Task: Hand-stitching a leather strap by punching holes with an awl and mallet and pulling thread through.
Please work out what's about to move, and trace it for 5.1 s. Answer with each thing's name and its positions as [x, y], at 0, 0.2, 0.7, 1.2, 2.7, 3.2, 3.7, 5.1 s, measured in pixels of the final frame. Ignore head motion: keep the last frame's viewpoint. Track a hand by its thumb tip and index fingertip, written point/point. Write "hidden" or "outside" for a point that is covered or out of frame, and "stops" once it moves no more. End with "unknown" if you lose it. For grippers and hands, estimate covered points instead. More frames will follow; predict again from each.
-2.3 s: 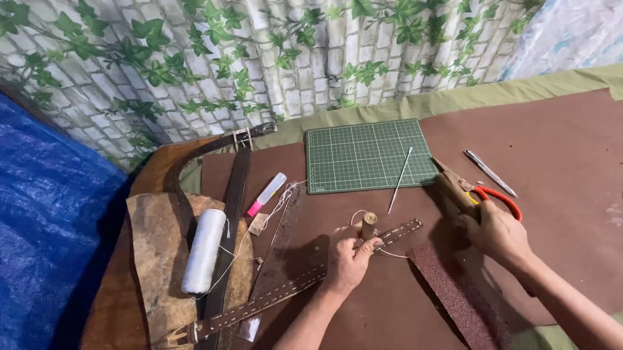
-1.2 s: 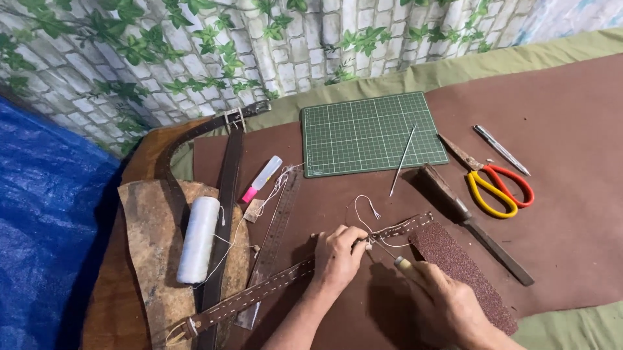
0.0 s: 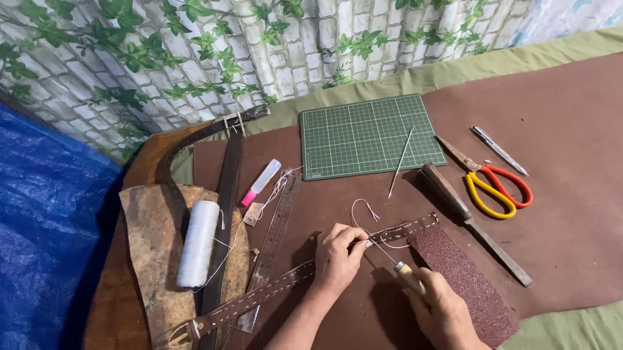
wooden-handled awl: [405, 272] [405, 271] [404, 269] [404, 267] [401, 256] [399, 259] [399, 262] [388, 265]
right hand: [407, 295]/[412, 276] [409, 291]/[411, 270] [403, 285]/[408, 270] [405, 268]/[403, 271] [418, 270]/[403, 255] [401, 264]/[397, 261] [404, 278]/[404, 257] [386, 278]/[386, 260]

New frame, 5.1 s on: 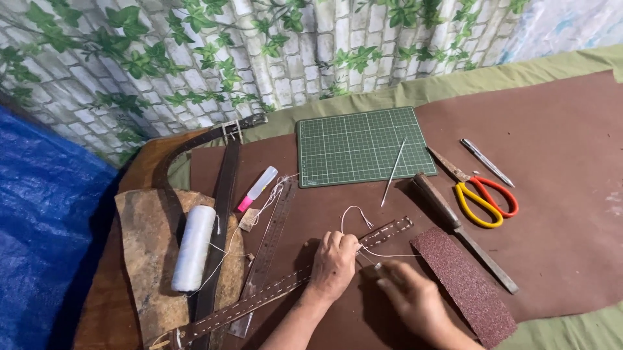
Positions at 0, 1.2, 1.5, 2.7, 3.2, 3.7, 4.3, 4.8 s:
brown leather strap with white stitching: [292, 281] [299, 277] [297, 277] [299, 281] [299, 279] [309, 250] [307, 247] [312, 243]
wooden-handled awl: [383, 271] [398, 267] [397, 266] [393, 272] [397, 267] [399, 245] [401, 228] [400, 232]
left hand: [358, 242]/[353, 247] [357, 241]/[353, 243] [359, 241]/[354, 242] [356, 246]/[356, 248] [355, 248]/[355, 253] [370, 216]/[368, 213] [367, 211]/[365, 212] [367, 212]/[367, 214]
right hand: [380, 284]/[380, 267] [396, 281]/[397, 255] [395, 283]/[396, 262] [390, 288]/[388, 285] [399, 279]/[396, 268] [393, 255]/[413, 261] [404, 240]/[409, 224] [397, 232]/[404, 248]

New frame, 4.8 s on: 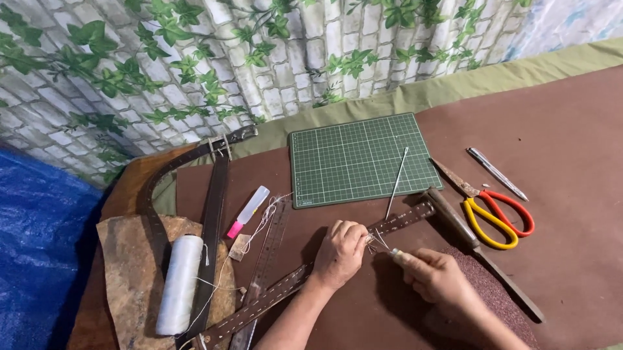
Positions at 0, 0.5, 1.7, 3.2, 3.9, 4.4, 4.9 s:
wooden-handled awl: [401, 257] [405, 260] [399, 257] [394, 271] [418, 308] [412, 294] [408, 282]
left hand: [364, 235]/[364, 238] [370, 240]/[358, 235] [367, 237]/[362, 241] [364, 239]/[359, 239] [360, 249]/[372, 246] [378, 258]/[381, 252] [371, 247]/[369, 246]
right hand: [398, 255]/[406, 273] [403, 275]/[410, 257] [408, 267]/[402, 253] [387, 291]/[395, 261] [385, 271]/[383, 233] [399, 262]/[398, 241] [398, 297]/[408, 267]

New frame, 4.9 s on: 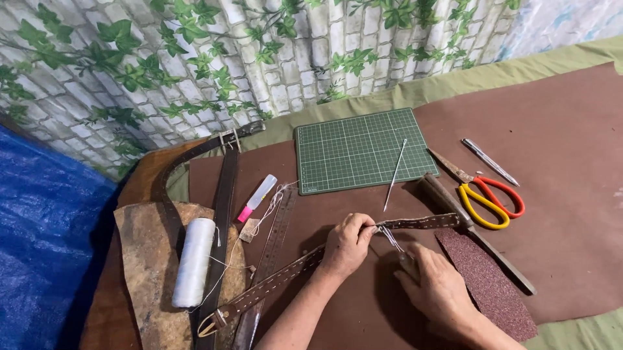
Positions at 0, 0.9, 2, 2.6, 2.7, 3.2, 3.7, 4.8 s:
wooden-handled awl: [407, 262] [415, 258] [407, 252] [407, 253] [408, 255] [405, 258] [408, 260] [394, 251]
left hand: [372, 228]/[371, 227] [381, 231]/[383, 226] [377, 233]/[374, 238] [376, 233]/[371, 225] [377, 236]/[371, 226] [375, 231]/[373, 232] [371, 231]/[374, 230] [377, 231]/[363, 219]
right hand: [398, 277]/[407, 248] [411, 258]/[406, 267] [405, 251]/[410, 259] [406, 256]/[400, 248] [406, 262]/[403, 248] [407, 266]/[404, 250] [406, 260]/[407, 272] [389, 261]/[396, 245]

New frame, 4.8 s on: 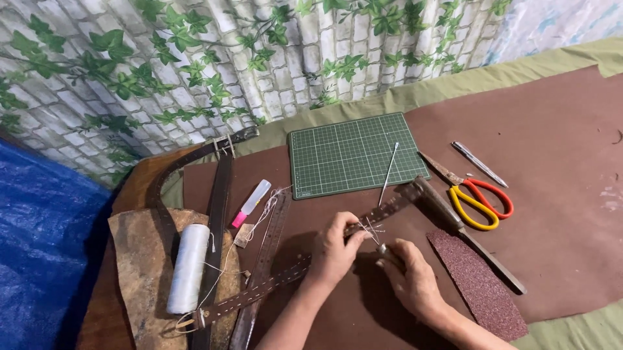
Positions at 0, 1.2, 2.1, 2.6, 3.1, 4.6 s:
brown leather strap with white stitching: [302, 266] [326, 271] [328, 271] [332, 275] [338, 272] [324, 280]
left hand: [369, 234]/[355, 223] [390, 251]/[391, 253] [395, 251]/[401, 256] [398, 253]/[403, 260] [399, 254]/[406, 259] [380, 247]/[382, 246]
right hand: [382, 264]/[389, 248] [414, 240]/[409, 258] [413, 250]/[408, 257] [414, 255]/[418, 280] [414, 255]/[418, 280] [392, 283]/[399, 252]

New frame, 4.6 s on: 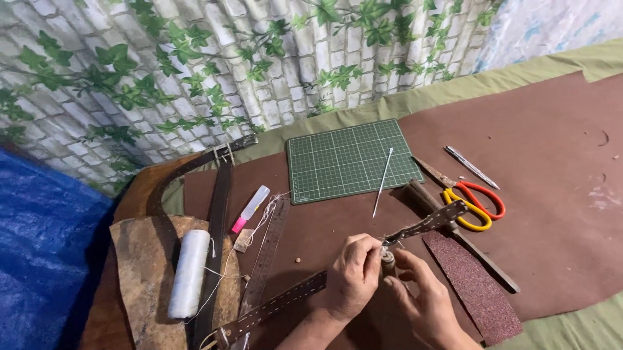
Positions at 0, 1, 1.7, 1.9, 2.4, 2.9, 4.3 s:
brown leather strap with white stitching: [322, 280] [312, 283] [305, 280] [307, 280] [323, 278] [326, 276] [310, 278]
wooden-handled awl: [388, 262] [372, 270] [381, 278] [395, 273] [398, 285] stops
left hand: [376, 247]/[378, 246] [365, 246]/[367, 248] [357, 245]/[362, 236] [356, 248]/[360, 222] [377, 257]/[396, 247] [370, 246]/[373, 249] [371, 245]/[373, 245]
right hand: [389, 284]/[396, 253] [373, 275]/[370, 262] [375, 278]/[366, 255] [395, 284]/[385, 262] [399, 295]/[387, 272] [398, 293]/[387, 272] [395, 301]/[388, 272]

